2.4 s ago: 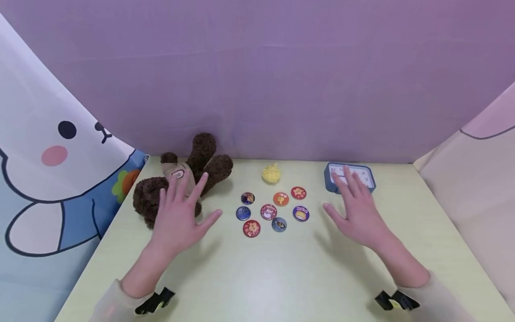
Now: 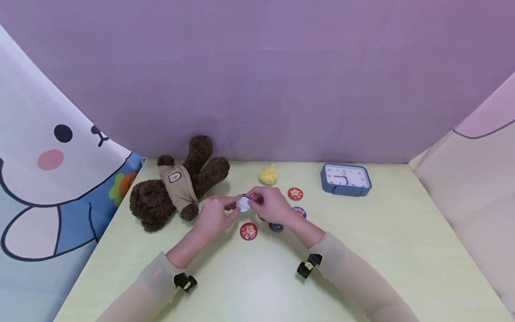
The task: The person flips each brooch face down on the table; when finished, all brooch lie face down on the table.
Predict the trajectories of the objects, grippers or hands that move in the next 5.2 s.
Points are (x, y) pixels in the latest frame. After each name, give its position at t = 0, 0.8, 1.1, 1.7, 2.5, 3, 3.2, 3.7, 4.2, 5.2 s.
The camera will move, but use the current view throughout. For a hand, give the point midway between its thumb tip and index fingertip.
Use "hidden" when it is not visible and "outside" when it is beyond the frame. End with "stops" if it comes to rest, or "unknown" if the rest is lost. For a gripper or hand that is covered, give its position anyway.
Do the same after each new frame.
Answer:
large red star brooch: (249, 231) (249, 231) (249, 231) (249, 231) (249, 231) (249, 232) (249, 229) (251, 218) stops
left hand: (239, 202) (238, 209) (237, 212) (238, 216) (242, 235) (245, 235) (244, 230) (244, 220) (244, 216) (246, 221)
right hand: (245, 201) (240, 209) (240, 212) (242, 215) (252, 236) (252, 236) (252, 231) (255, 221) stops

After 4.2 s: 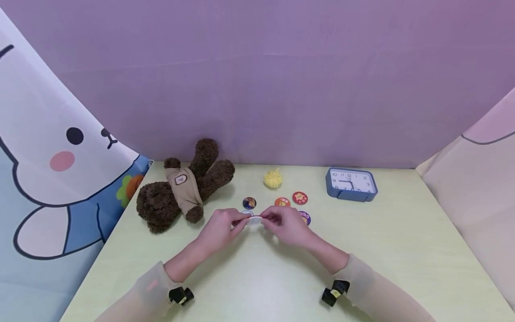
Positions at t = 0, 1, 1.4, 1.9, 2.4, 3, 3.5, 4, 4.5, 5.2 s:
large red star brooch: (255, 219) (255, 222) (254, 227) (253, 234) stops
left hand: (249, 219) (251, 224) (249, 230) (249, 240) (250, 241) (244, 206) (243, 204) (246, 200) (249, 189) (253, 196)
right hand: (259, 222) (259, 222) (256, 230) (254, 237) (255, 239) (257, 207) (253, 206) (253, 204) (256, 194) (257, 198)

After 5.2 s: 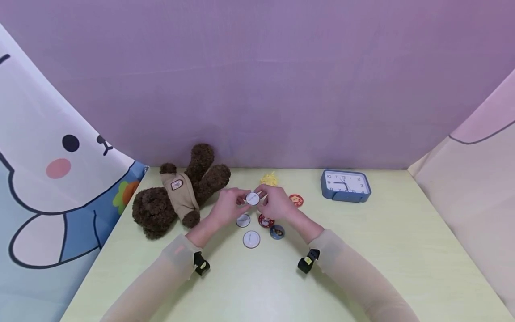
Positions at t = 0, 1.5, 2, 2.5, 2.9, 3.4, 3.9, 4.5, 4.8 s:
crimson brooch with white character: (266, 221) (266, 221) (266, 220) (267, 217) (267, 210) (267, 205) (267, 203) (265, 207) (265, 209)
left hand: (249, 199) (257, 213) (259, 222) (263, 220) (262, 213) (263, 206) (262, 200) (262, 209) (262, 211)
right hand: (254, 201) (266, 207) (273, 219) (271, 219) (272, 210) (271, 207) (272, 205) (268, 206) (267, 212)

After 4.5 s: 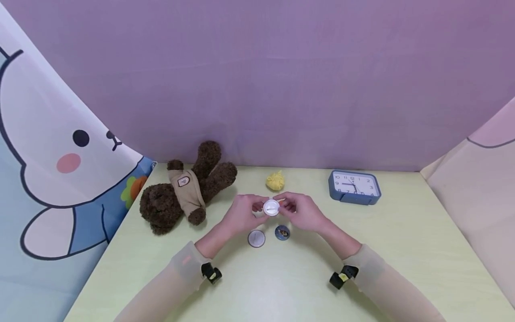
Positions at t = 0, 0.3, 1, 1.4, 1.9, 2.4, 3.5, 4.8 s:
crimson brooch with white character: (271, 207) (271, 209) (268, 215) (268, 216) (268, 218) hidden hidden (269, 220)
gray-blue round brooch: (282, 233) (282, 233) (282, 233) (282, 233) (282, 233) (282, 233) (282, 230) (284, 218)
left hand: (268, 208) (268, 211) (267, 218) (266, 219) (267, 220) (277, 227) (280, 229) (281, 218)
right hand: (274, 206) (273, 212) (268, 217) (268, 219) (270, 219) (283, 220) (284, 237) (288, 219)

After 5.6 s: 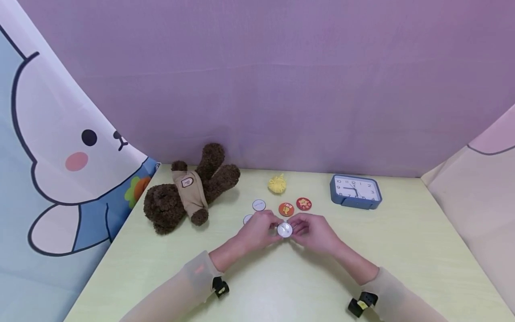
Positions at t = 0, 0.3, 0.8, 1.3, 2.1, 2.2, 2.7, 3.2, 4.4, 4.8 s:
orange round brooch: (286, 209) (286, 209) (286, 209) (286, 209) (286, 209) (286, 209) (286, 210) (287, 211) (289, 199) (289, 199)
left hand: (283, 233) (283, 237) (282, 241) (280, 242) (283, 209) (284, 208) (283, 210) (284, 210) (283, 199) (283, 198)
right hand: (287, 233) (286, 236) (284, 239) (284, 240) (291, 210) (290, 210) (290, 213) (289, 213) (293, 202) (292, 201)

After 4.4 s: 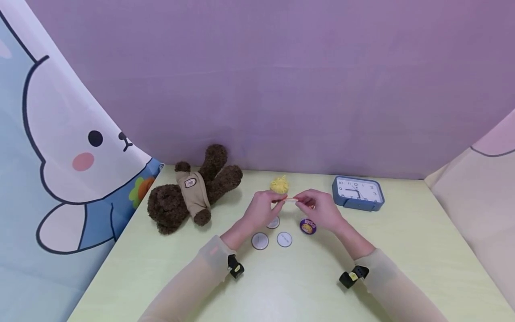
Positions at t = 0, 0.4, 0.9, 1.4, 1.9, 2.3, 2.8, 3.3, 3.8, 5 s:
orange round brooch: (291, 199) (291, 199) (289, 203) (289, 205) (288, 205) (287, 207) (286, 209) hidden hidden hidden
left hand: (285, 200) (285, 199) (286, 202) (286, 206) (286, 209) (284, 211) (283, 209) (299, 203) (300, 207) (303, 199)
right hand: (295, 203) (294, 202) (293, 201) (291, 207) (290, 207) (289, 211) (291, 209) (309, 199) (311, 207) (313, 199)

